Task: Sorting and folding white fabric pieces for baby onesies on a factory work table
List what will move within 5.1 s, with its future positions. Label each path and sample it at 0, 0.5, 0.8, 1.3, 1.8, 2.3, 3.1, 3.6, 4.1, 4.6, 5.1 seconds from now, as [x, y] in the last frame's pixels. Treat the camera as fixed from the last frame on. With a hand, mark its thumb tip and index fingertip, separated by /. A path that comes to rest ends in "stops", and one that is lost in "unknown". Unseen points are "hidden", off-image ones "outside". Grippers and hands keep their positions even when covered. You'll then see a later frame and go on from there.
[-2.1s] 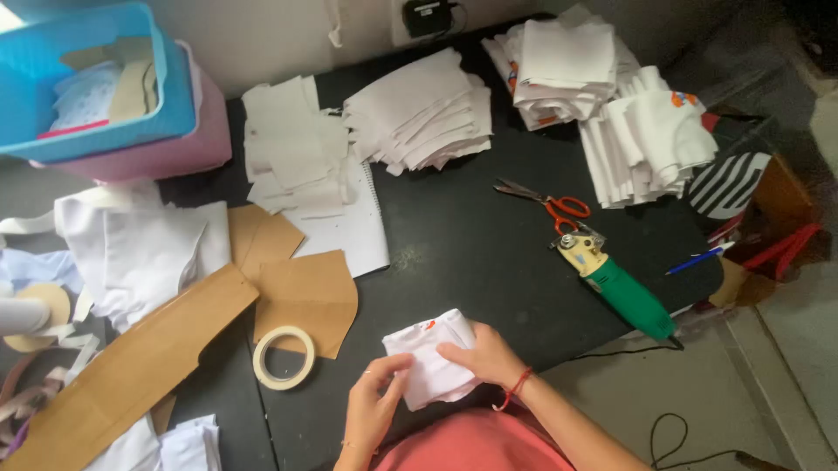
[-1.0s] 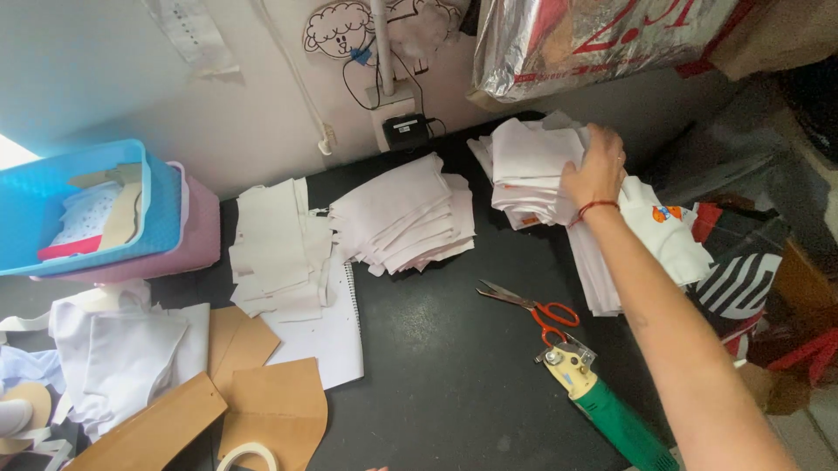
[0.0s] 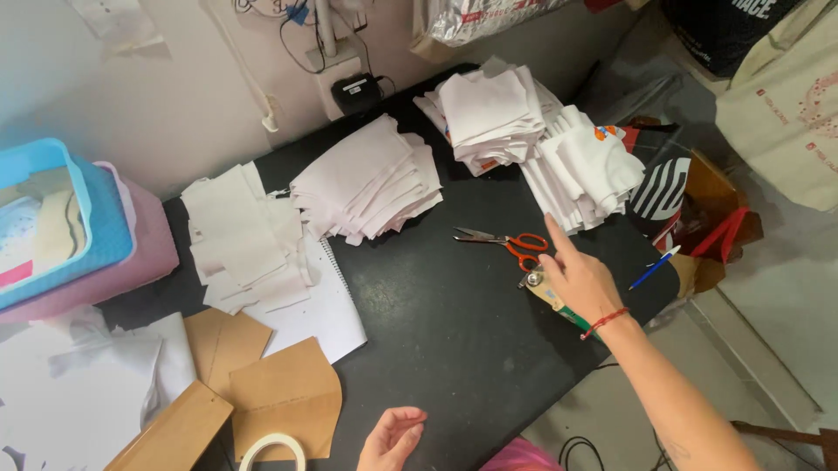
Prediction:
white fabric set with bear print and blue lettering: [600, 160] [607, 158] [627, 150] [716, 198] [636, 256] [621, 271] stops
stack of folded white onesie pieces: [560, 186] [560, 186] [560, 186] [560, 186] [560, 186] [599, 174] [576, 170] [653, 164] [625, 174] [574, 195] [595, 185]
left hand: [417, 424]/[419, 415] [492, 392]/[487, 381] [522, 356]/[515, 345] [624, 252]/[626, 248] [623, 146]/[597, 143] [728, 175]/[706, 162] [664, 182]/[630, 152] [574, 182]/[557, 170] [577, 175]/[558, 164] [578, 184]/[559, 169] [604, 190]/[613, 177]
right hand: [544, 260]/[547, 216] [561, 187]/[600, 124] [636, 147]/[643, 131] [786, 178]/[795, 159] [621, 280]/[624, 248] [703, 176]/[710, 157] [611, 136]/[621, 133] [680, 127]/[679, 120] [664, 136]/[656, 137] [626, 146]/[633, 152] [652, 139]/[652, 151]

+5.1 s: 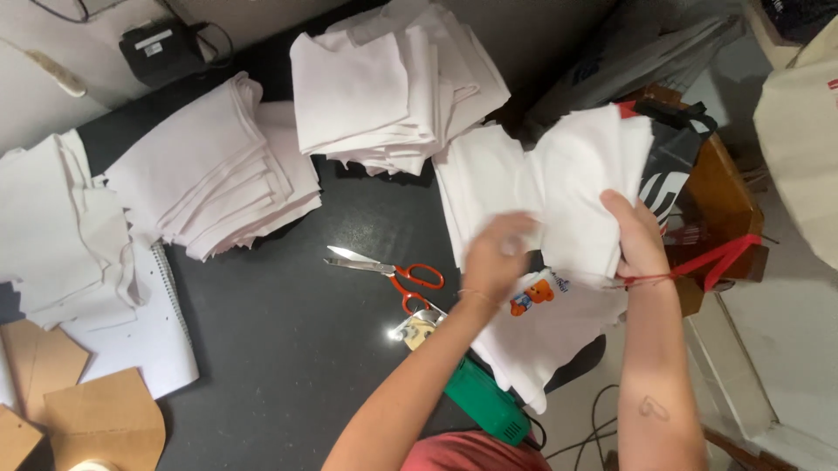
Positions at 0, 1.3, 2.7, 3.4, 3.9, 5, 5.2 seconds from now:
stack of folded white onesie pieces: [557, 194] [548, 206] [288, 339] stops
white onesie panel set with blue-shirted bear: hidden hidden [194, 466] [204, 460] [209, 458] outside outside
left hand: [520, 247]/[536, 231] [531, 273]/[498, 249] outside outside outside outside outside
right hand: [600, 190]/[609, 195] [565, 248]/[592, 217] outside/[186, 466] outside outside outside outside

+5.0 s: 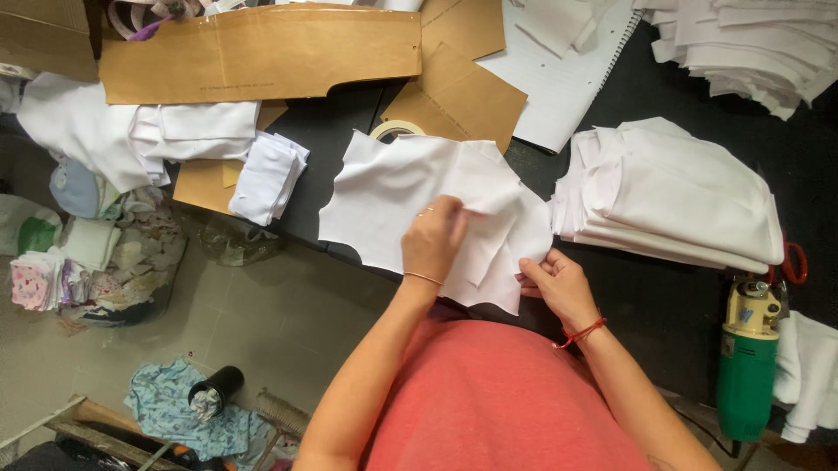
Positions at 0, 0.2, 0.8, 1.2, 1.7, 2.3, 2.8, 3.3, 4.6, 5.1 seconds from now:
white onesie panel set with blue-shirted bear: [439, 220] [442, 218] [464, 221] [470, 212] [470, 212] [470, 212] [470, 212] hidden hidden hidden
white onesie panel set with orange bear: [681, 183] [681, 183] [681, 183] [681, 183] [688, 178] [559, 254] [531, 245] [477, 224] [466, 219] [468, 225]
left hand: [464, 215]/[456, 205] [389, 203]/[382, 198] [441, 229]/[424, 217] [672, 242]/[702, 229] [697, 193]/[732, 186] [524, 247]/[554, 230] [498, 253]/[523, 243] [405, 237]/[379, 205] [512, 283]/[518, 277] [425, 256]/[400, 233]
right hand: [522, 261]/[525, 262] [522, 262]/[526, 262] [522, 284]/[529, 268] [609, 305]/[606, 289] [740, 272]/[708, 271] [654, 221]/[590, 216] [552, 234]/[511, 219] [542, 249]/[534, 247] [527, 272]/[537, 252] [534, 268]/[540, 245]

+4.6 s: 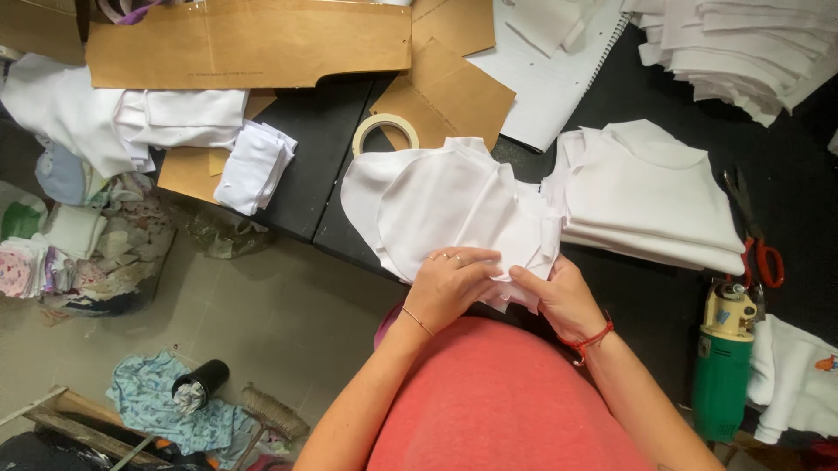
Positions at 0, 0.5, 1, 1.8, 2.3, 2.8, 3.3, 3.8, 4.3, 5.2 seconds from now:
white onesie panel set with orange bear: [452, 216] [453, 222] [452, 222] [454, 222] [459, 236] [444, 212] [446, 217] [488, 250] [474, 231] hidden
white onesie panel set with red-shirted bear: [644, 184] [644, 184] [644, 184] [644, 184] [644, 184] [644, 184] [644, 184] [644, 184] [644, 184] [474, 226]
left hand: [492, 279]/[498, 274] [409, 250]/[384, 226] [465, 233]/[465, 226] [475, 261]/[480, 231] [404, 218]/[396, 200] [416, 244]/[414, 214] [435, 236]/[448, 197] [436, 256]/[432, 199] [649, 237]/[684, 210] [517, 316]/[494, 241]
right hand: [508, 269]/[519, 249] [515, 265]/[523, 243] [523, 259]/[521, 245] [484, 268]/[490, 255] [524, 279]/[527, 277] [455, 230]/[464, 203] [476, 249]/[475, 238] [509, 271]/[513, 237] [558, 291]/[556, 272] [523, 225]/[484, 228]

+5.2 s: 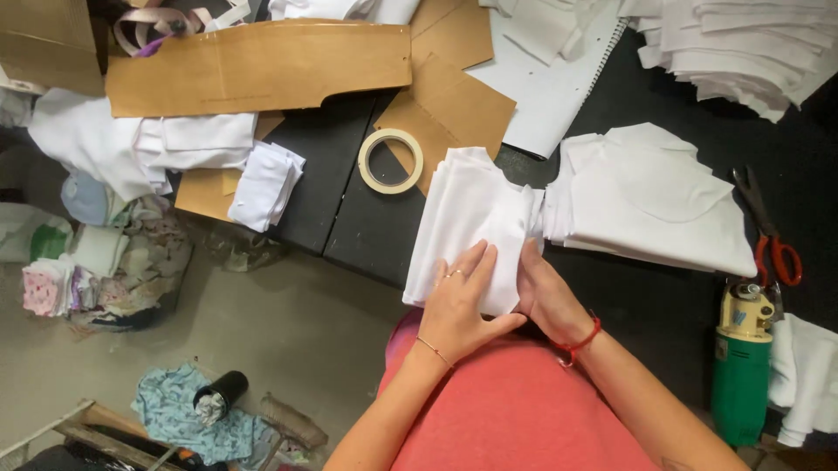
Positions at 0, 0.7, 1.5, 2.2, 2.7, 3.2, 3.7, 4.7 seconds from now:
white onesie panel set with red-shirted bear: [478, 233] [434, 229] [428, 231] [437, 229] [498, 227] [498, 227] hidden hidden
white onesie panel set with blue-shirted bear: [648, 190] [648, 190] [648, 190] [648, 190] [648, 190] [659, 202] [475, 230] [442, 230]
left hand: [522, 322]/[496, 248] [342, 247]/[315, 233] [399, 252]/[394, 236] [362, 232]/[343, 231] [635, 277]/[640, 256] [624, 213]/[636, 205] [495, 276]/[478, 250] [441, 225]/[444, 215]
right hand: [524, 231]/[487, 235] [489, 257]/[497, 252] [497, 257]/[496, 259] [493, 255]/[494, 248] [555, 313]/[552, 311] [651, 310]/[651, 245] [501, 256]/[498, 261] [517, 255]/[507, 252]

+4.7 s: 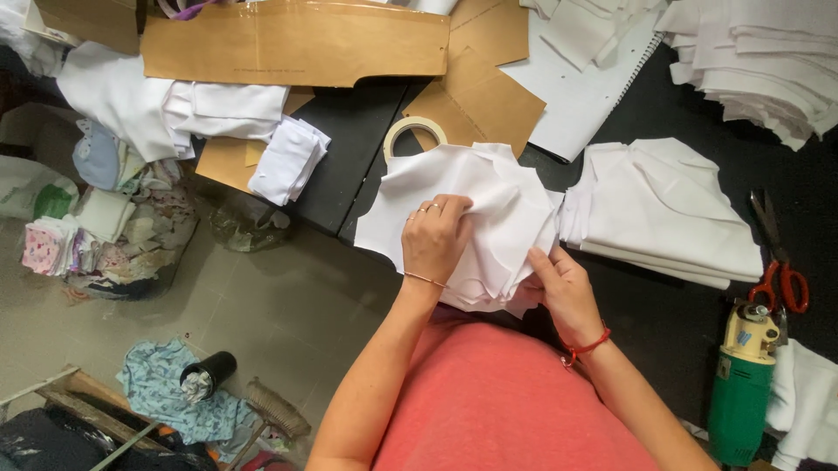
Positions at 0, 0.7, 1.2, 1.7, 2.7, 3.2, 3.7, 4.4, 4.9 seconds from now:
white onesie panel set with blue-shirted bear: [461, 222] [464, 225] [464, 225] [478, 225] [520, 229] [520, 229] hidden hidden hidden
plain white onesie panel set: [661, 201] [661, 201] [661, 201] [661, 201] [661, 201] [703, 217] [504, 241] [463, 219] [460, 219]
left hand: [462, 216]/[466, 205] [485, 236]/[465, 215] [489, 245]/[491, 244] [405, 212]/[397, 222] [660, 256]/[678, 233] [680, 224]/[704, 203] [520, 340]/[546, 267] [392, 243]/[347, 219] [495, 290]/[486, 285]
right hand: [535, 251]/[524, 249] [525, 261]/[527, 250] [521, 269]/[525, 265] [510, 257]/[507, 257] [625, 285]/[609, 269] [635, 305]/[627, 248] [557, 237]/[524, 246] [548, 259]/[537, 253] [542, 261]/[531, 257]

